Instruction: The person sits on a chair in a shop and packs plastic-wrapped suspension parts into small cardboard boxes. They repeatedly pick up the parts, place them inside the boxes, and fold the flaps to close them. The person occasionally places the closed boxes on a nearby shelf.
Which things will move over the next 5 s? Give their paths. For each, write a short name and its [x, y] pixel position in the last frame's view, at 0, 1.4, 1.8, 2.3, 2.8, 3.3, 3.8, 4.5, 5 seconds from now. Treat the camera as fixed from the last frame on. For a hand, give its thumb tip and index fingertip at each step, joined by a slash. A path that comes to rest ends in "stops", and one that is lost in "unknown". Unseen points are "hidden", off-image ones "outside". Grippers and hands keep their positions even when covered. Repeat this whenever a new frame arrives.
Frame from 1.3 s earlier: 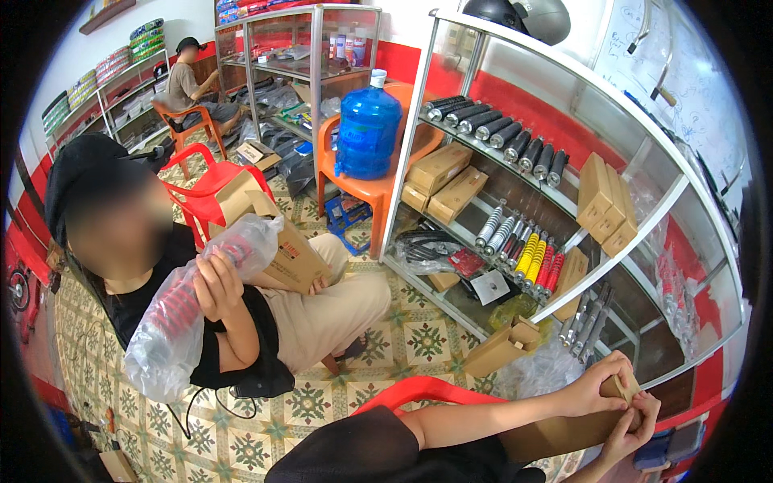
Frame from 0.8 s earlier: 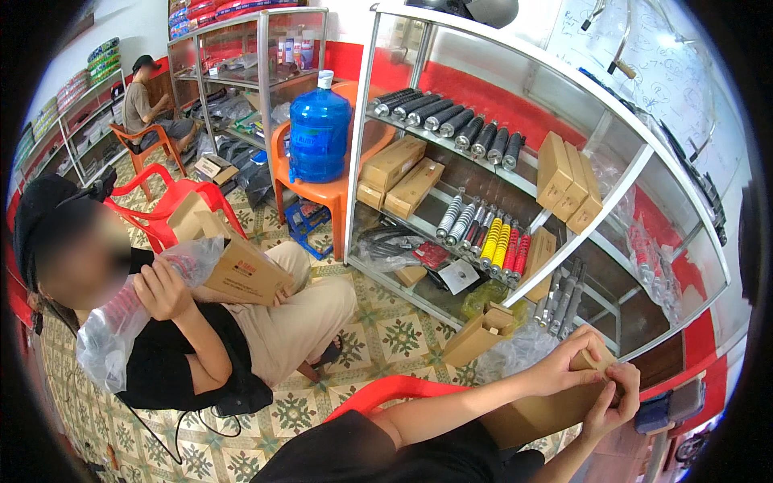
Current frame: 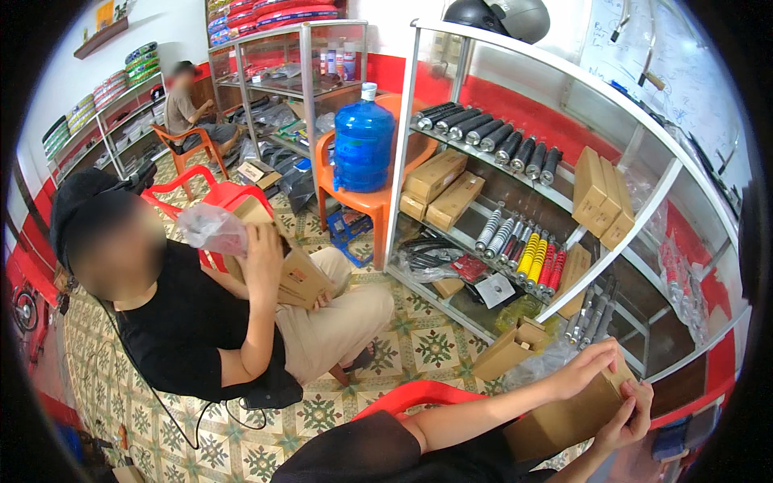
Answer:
long brown cardboard box: [570, 411] [570, 418] [566, 412] [573, 422] [571, 397] [582, 399] [589, 406] [580, 360] [581, 371]
left hand: [614, 356]/[605, 370] [612, 362]/[610, 374] [603, 350]/[605, 363] [611, 382]/[609, 386] [603, 383]/[615, 325] [610, 387]/[627, 324] [610, 402]/[635, 331] [588, 332]/[584, 299] [579, 367]/[583, 354]
right hand: [631, 397]/[628, 390] [627, 403]/[625, 398] [622, 385]/[620, 383] [621, 415]/[622, 407] [628, 373]/[629, 368] [589, 404]/[638, 386] [563, 418]/[604, 415] [570, 384]/[599, 368] [588, 390]/[608, 368]

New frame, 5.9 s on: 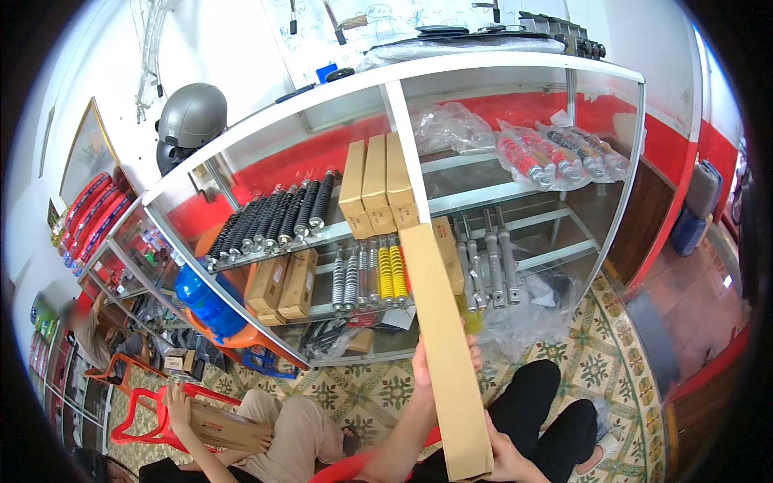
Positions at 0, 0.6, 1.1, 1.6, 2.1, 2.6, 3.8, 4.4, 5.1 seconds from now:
long brown cardboard box: [447, 350] [480, 263] [461, 223] [435, 181] stops
long brown cardboard box: hidden hidden hidden hidden hidden hidden [478, 346] [482, 326] [410, 307]
left hand: [425, 333]/[461, 322] [448, 236]/[478, 238] [439, 238]/[465, 238] [474, 350]/[482, 347] [477, 348]/[488, 344] [478, 346]/[476, 352] [442, 339]/[447, 339] [482, 345]/[470, 327] [393, 334]/[406, 320]
right hand: [461, 468]/[475, 416] [484, 364]/[492, 313] [483, 284]/[482, 260] [456, 221]/[454, 210] [444, 209]/[443, 201] [465, 327]/[462, 322] [491, 349]/[484, 350] [513, 333]/[504, 324] [506, 345]/[504, 338]

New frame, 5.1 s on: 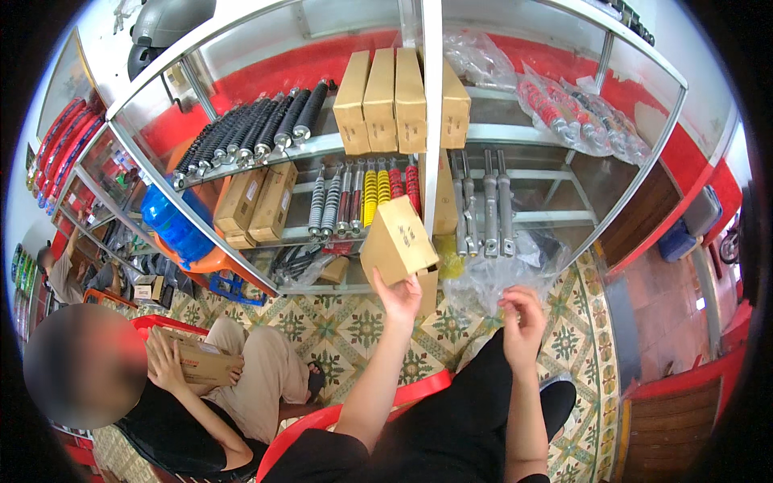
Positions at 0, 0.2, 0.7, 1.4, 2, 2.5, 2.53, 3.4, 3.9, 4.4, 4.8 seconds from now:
long brown cardboard box: [396, 245] [394, 256] [406, 258] [420, 271] [462, 304] [487, 300] [495, 301] [550, 382] [485, 454] [491, 448] [496, 443]
left hand: [374, 274]/[390, 259] [372, 272]/[389, 253] [386, 277]/[408, 259] [396, 275]/[428, 257] [436, 295]/[465, 287] [456, 345]/[479, 311] [460, 350]/[482, 313] [511, 409]/[503, 337] [453, 478]/[444, 406] [472, 458]/[468, 395] [477, 453]/[461, 402]
right hand: [505, 309]/[504, 301] [461, 318]/[464, 290] [436, 308]/[433, 277] [437, 302]/[442, 268] [496, 365]/[500, 338] [556, 405]/[570, 376] [559, 405]/[573, 375] [556, 439]/[636, 378] outside/[628, 442] outside/[623, 441] [520, 479]/[625, 432]

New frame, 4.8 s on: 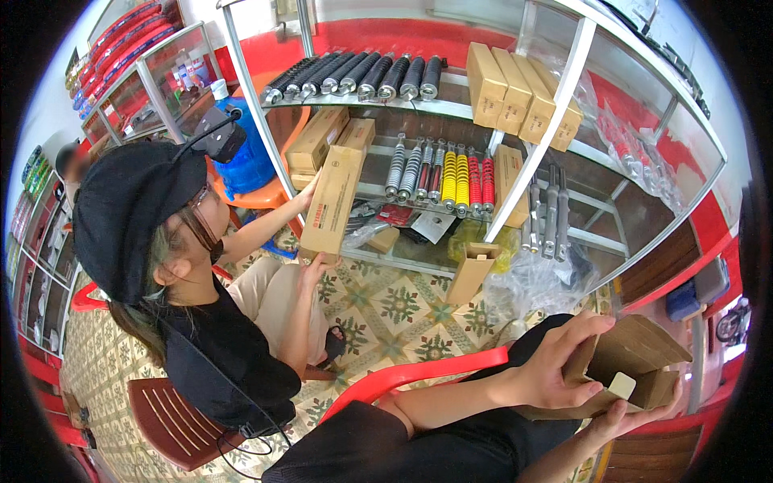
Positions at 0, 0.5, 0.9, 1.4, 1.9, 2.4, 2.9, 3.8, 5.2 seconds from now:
long brown cardboard box: [606, 374] [608, 366] [610, 363] [612, 342] [625, 323] [633, 314] [556, 276] [492, 289] [485, 286]
plastic-wrapped black shock absorber: hidden hidden hidden hidden hidden hidden hidden [537, 404] [529, 388]
left hand: [593, 384]/[606, 320] [593, 380]/[601, 309] [596, 375]/[592, 301] [605, 362]/[597, 282] [600, 353]/[592, 289] [610, 328]/[602, 286] [557, 299]/[545, 275] [502, 313]/[484, 312] [493, 311]/[477, 306]
right hand: [626, 403]/[679, 378] [631, 392]/[682, 371] [642, 380]/[686, 366] [653, 344]/[692, 319] [655, 343]/[687, 302] [665, 336]/[677, 313] [601, 358]/[599, 359] [514, 399]/[521, 410] [522, 384]/[526, 392]

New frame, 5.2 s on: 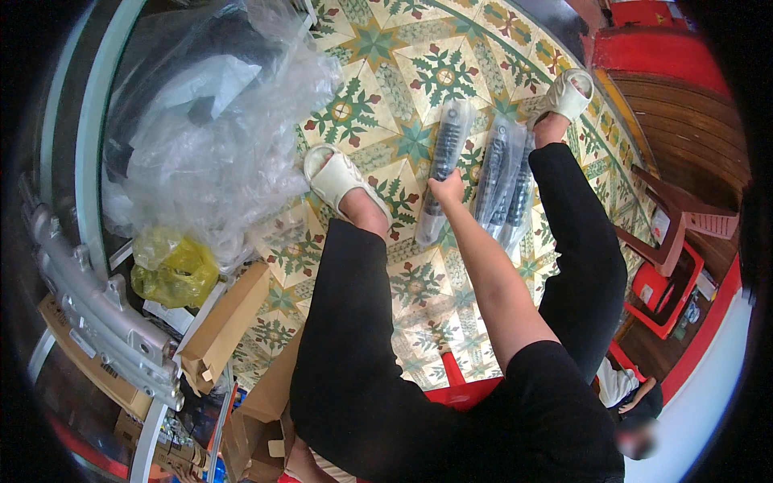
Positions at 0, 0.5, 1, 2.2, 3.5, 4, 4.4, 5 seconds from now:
long brown cardboard box: [260, 423] [274, 402] [284, 473] outside outside outside outside outside
plastic-wrapped black shock absorber: [444, 169] [430, 206] [506, 334] outside outside outside outside outside
left hand: [294, 409]/[284, 401] [302, 410]/[279, 398] [311, 464]/[257, 461] outside unknown
right hand: [431, 181]/[448, 175] [420, 216]/[420, 210] [494, 345]/[488, 317] outside outside outside outside outside

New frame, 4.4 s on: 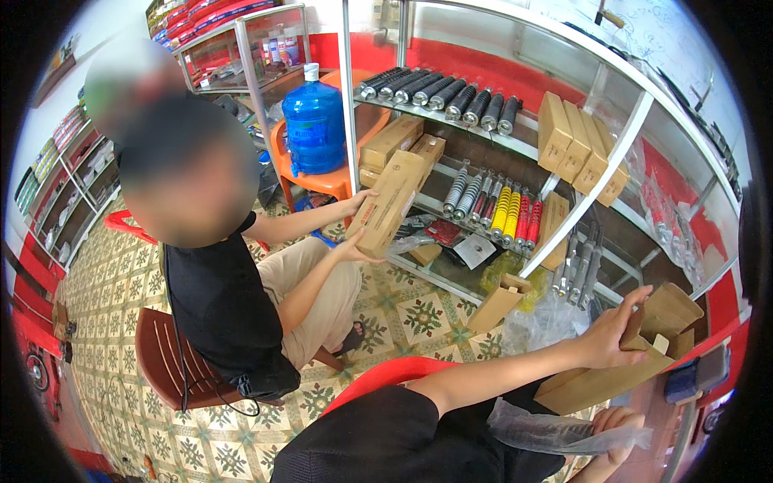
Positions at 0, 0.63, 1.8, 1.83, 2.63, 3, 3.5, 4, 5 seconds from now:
long brown cardboard box: [616, 362] [611, 362] [628, 358] [628, 360] [636, 381] [631, 388] [628, 388] [631, 395] [609, 388]
plastic-wrapped black shock absorber: [565, 432] [563, 438] [583, 441] [581, 441] [581, 438] [580, 442] outside [651, 445] [677, 344]
left hand: [637, 361]/[643, 290] [639, 352]/[639, 328] [631, 351]/[650, 338] [631, 352]/[650, 339] [624, 387]/[650, 350] [620, 391]/[649, 353] [620, 392]/[645, 348] [619, 397]/[658, 339] [607, 398]/[629, 346]
right hand: [618, 441]/[619, 420] [612, 446]/[611, 437] [599, 430]/[597, 421] [600, 429]/[597, 421] [599, 434]/[596, 436] [603, 435]/[596, 437] unknown

